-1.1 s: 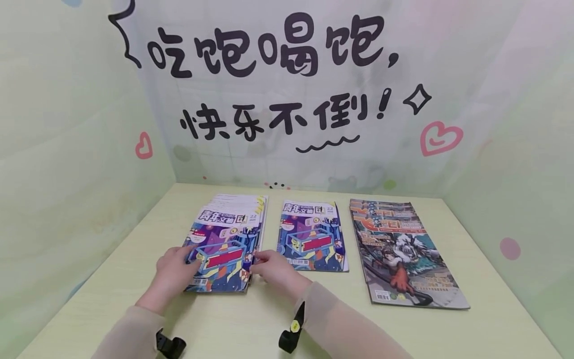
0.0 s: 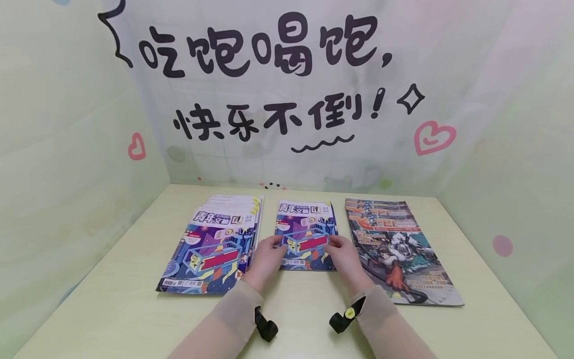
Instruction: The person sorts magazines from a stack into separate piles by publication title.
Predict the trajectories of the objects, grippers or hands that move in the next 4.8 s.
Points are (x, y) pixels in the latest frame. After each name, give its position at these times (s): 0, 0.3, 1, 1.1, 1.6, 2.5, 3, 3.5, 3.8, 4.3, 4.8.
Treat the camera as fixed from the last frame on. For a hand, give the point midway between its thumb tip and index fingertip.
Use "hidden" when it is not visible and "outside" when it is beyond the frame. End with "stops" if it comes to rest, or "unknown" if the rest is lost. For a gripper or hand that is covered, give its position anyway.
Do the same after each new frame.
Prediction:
right hand: (316, 240) (323, 242) (324, 245) (324, 245) (324, 245) (325, 243) (326, 242) (329, 240) (331, 241) stops

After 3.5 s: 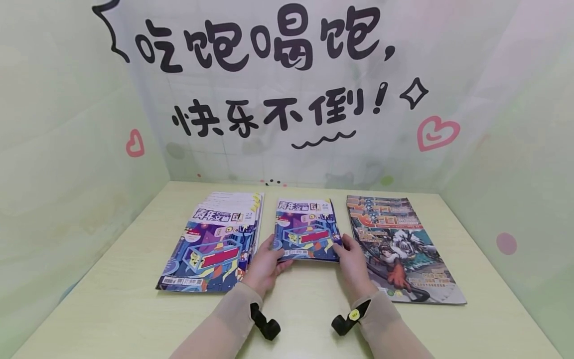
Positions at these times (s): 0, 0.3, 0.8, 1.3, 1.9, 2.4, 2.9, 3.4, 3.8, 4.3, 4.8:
purple cartoon-cover magazine: (306, 229) (306, 230) (307, 229) (307, 230) (309, 233) (309, 234) (309, 229) (287, 230) (248, 239) (211, 253) (208, 259)
left hand: (269, 241) (268, 241) (268, 241) (268, 241) (268, 242) (268, 242) (267, 238) (243, 242) (201, 250) (163, 263) (160, 268)
right hand: (330, 238) (332, 239) (332, 241) (330, 243) (331, 245) (332, 245) (331, 241) (311, 246) (274, 251) (238, 260) (233, 266)

